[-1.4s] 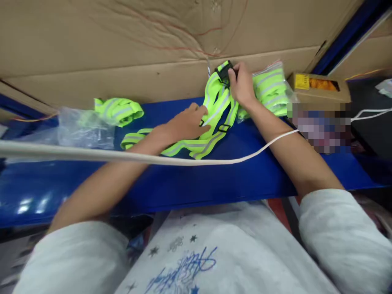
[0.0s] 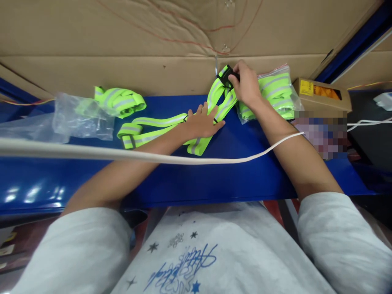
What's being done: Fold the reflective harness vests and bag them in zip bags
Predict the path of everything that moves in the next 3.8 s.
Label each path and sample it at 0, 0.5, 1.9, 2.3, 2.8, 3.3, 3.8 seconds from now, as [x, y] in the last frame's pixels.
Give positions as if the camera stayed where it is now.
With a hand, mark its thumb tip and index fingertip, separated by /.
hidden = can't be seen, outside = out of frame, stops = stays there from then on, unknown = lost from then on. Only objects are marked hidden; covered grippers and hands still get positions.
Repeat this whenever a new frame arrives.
neon green reflective harness vest: [196, 124] [191, 124] [182, 140] [174, 144] [177, 143] [181, 139] [188, 132]
left hand: [226, 121]/[217, 105] [217, 124]/[220, 112] [208, 139]/[209, 125] [210, 138]/[209, 126] [210, 139]/[209, 130] [212, 141]/[210, 133] [214, 139]/[205, 122]
right hand: [230, 76]/[228, 75] [222, 80]/[226, 81] [209, 117]/[212, 104] [204, 114]/[195, 108] [201, 117]/[201, 111] [201, 120]/[212, 115] [211, 113]/[215, 106]

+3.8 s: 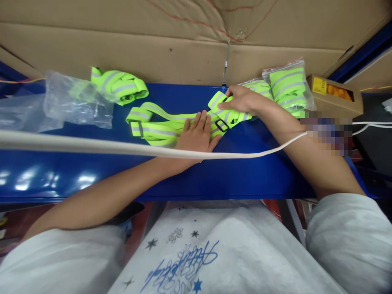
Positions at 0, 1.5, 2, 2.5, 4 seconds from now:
neon green reflective harness vest: [193, 125] [199, 123] [204, 121] [208, 114] [218, 116]
left hand: [220, 134]/[210, 116] [206, 143]/[194, 114] [205, 136]/[199, 109] [207, 130]/[205, 122] [221, 131]/[214, 118]

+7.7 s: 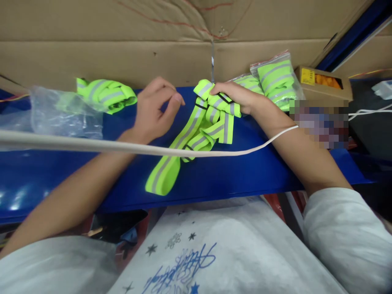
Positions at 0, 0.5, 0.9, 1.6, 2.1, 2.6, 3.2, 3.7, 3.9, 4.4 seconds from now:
neon green reflective harness vest: [202, 127] [208, 136] [206, 130] [206, 131] [207, 131] [203, 134] [205, 136] [201, 141] [201, 142] [202, 145]
left hand: [180, 98]/[185, 106] [226, 168]/[239, 146] [234, 165]/[233, 132] [238, 166]/[244, 141] [252, 160]/[251, 145] [239, 163]/[240, 140] [239, 155]/[240, 141] [248, 171]/[243, 161] [248, 183]/[247, 166] [252, 182]/[248, 169]
right hand: [208, 92]/[212, 96] [202, 119]/[208, 112] [200, 115]/[199, 105] [202, 116]/[198, 109] [202, 119]/[196, 108] [204, 119]/[193, 112] [207, 132]/[199, 113] [208, 127]/[197, 119] [207, 137]/[197, 126] [209, 147]/[192, 127]

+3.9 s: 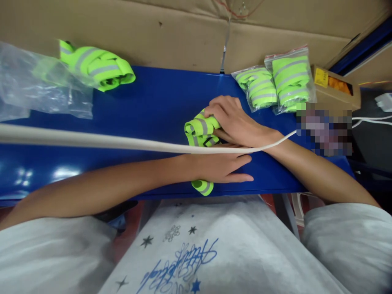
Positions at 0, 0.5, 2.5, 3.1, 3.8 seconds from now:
neon green reflective harness vest: [205, 134] [207, 137] [194, 135] [201, 130] [200, 131]
left hand: [251, 181]/[250, 163] [255, 180]/[250, 167] [207, 135]/[210, 123] [198, 143]/[200, 117] [201, 151]/[199, 106]
right hand: [211, 129]/[202, 117] [213, 141]/[197, 117] [206, 134]/[189, 136] [231, 114]/[221, 102] [208, 144]/[201, 136]

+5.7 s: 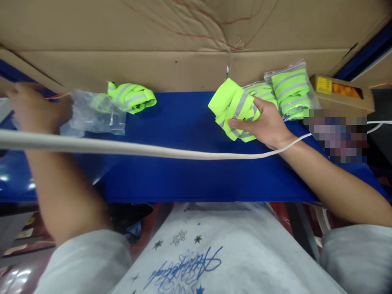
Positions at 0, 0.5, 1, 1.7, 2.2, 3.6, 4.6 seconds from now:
neon green reflective harness vest: [236, 110] [271, 104] [264, 119] [255, 140] [259, 140] [253, 143] [245, 137]
clear zip bag: [95, 114] [166, 102] [186, 120] [216, 146] [218, 136] [212, 131] [209, 132]
right hand: [227, 125]/[231, 111] [261, 124]/[265, 105] [262, 136]/[252, 119] [251, 152]/[244, 140] [255, 151]/[248, 137] [246, 153]/[247, 130] [244, 139]/[245, 127]

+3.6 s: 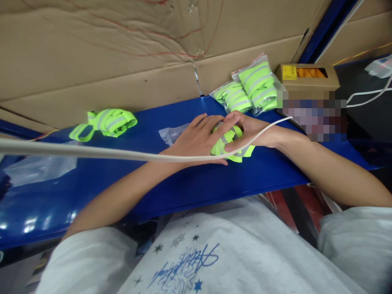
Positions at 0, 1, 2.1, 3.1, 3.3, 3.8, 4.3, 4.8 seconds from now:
neon green reflective harness vest: [231, 141] [223, 137] [189, 146] [207, 164] [208, 169] [205, 166] [201, 161] [206, 168]
clear zip bag: [187, 139] [184, 140] [187, 143] [202, 162] [204, 166] [199, 161] [195, 157] [201, 163]
left hand: [223, 163]/[235, 119] [230, 149]/[227, 115] [230, 155]/[224, 103] [205, 138]/[202, 143] [211, 145]/[209, 146] [203, 136]/[201, 137] [197, 131]/[195, 133] [204, 137]/[204, 139]
right hand: [225, 152]/[223, 129] [221, 140]/[222, 127] [211, 164]/[194, 142] [210, 146]/[221, 141] [208, 152]/[222, 147] [213, 134]/[222, 135] [215, 132]/[227, 131] [212, 138]/[223, 136]

